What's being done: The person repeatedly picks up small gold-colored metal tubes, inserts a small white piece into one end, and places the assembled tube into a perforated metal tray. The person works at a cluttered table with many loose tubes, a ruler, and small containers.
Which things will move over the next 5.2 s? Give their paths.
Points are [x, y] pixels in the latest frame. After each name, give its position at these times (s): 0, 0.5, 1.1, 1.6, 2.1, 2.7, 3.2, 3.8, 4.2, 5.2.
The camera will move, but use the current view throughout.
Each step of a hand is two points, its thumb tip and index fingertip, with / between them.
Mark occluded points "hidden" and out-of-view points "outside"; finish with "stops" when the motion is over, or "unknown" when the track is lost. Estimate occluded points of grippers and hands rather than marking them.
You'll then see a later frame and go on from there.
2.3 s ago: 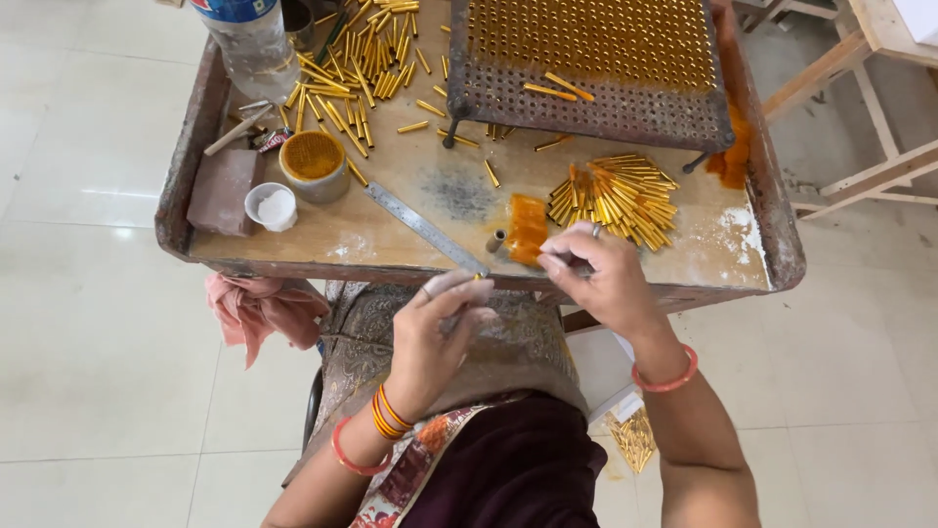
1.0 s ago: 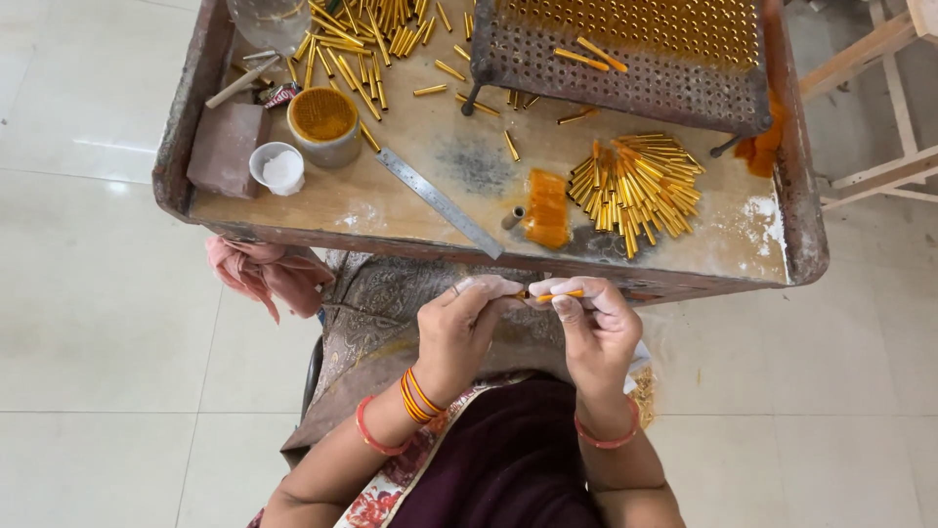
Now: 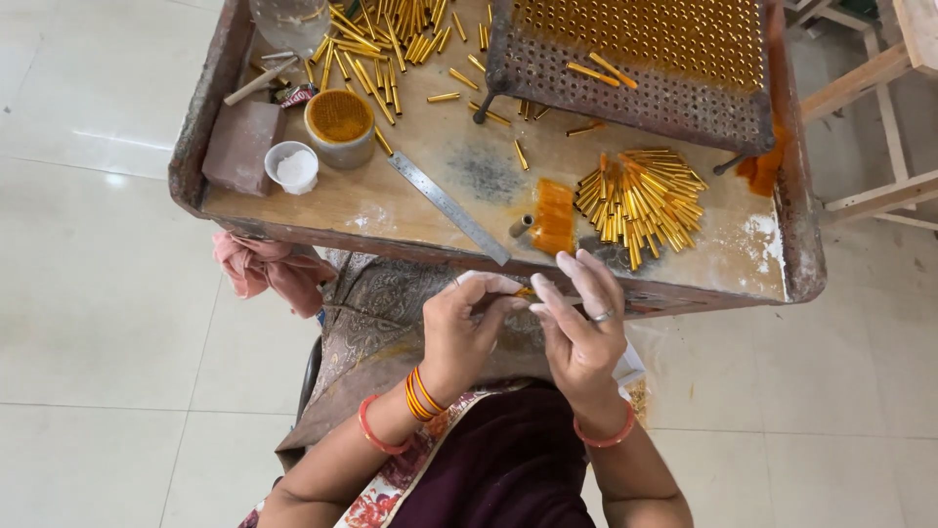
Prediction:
gold tube with orange tip: [529, 295] [541, 241] [562, 309] [588, 302] [527, 301] [536, 304] [541, 309] [554, 311] [517, 317] [532, 245]
left hand: [513, 296]/[510, 285] [493, 299]/[504, 300] [538, 311]/[551, 291] [538, 308]/[532, 307] [524, 302]/[531, 300] [532, 318]/[538, 310] [536, 322]/[544, 305] [535, 324]/[547, 310] [515, 312]/[519, 304] [493, 292]/[497, 283]
right hand: [532, 302]/[538, 277] [542, 243]/[549, 235] [577, 304]/[576, 302] [614, 300]/[606, 293] [552, 302]/[559, 297] [549, 303]/[546, 300] [553, 296]/[551, 297] [580, 300]/[573, 300] [547, 250]/[552, 247] [532, 247]/[539, 237]

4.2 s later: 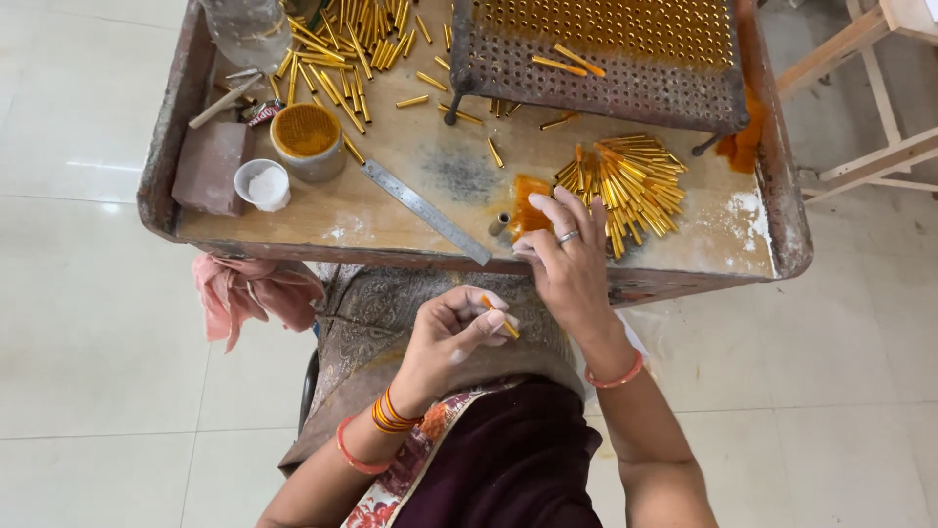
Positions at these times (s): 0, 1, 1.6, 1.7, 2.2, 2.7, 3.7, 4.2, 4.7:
gold tube with orange tip: [500, 317] [508, 244] [534, 242] [525, 220] hidden hidden hidden hidden [555, 294]
plain gold tube: [494, 153] [494, 153] [494, 153] [494, 153] [486, 172] [478, 191] [463, 205] stops
left hand: [497, 312]/[502, 304] [474, 294]/[476, 285] [529, 336]/[520, 327] [514, 310]/[505, 300] [504, 155]/[513, 139] [466, 199]/[467, 188] [478, 292]/[505, 304] [504, 298]/[534, 313] [520, 311]/[518, 279]
right hand: [524, 248]/[528, 245] [509, 247]/[514, 236] [543, 242]/[549, 231] [532, 218]/[544, 208] [507, 230]/[521, 210] [508, 225]/[525, 209] [495, 239]/[514, 218] [530, 224]/[536, 217] [582, 286]/[578, 280]

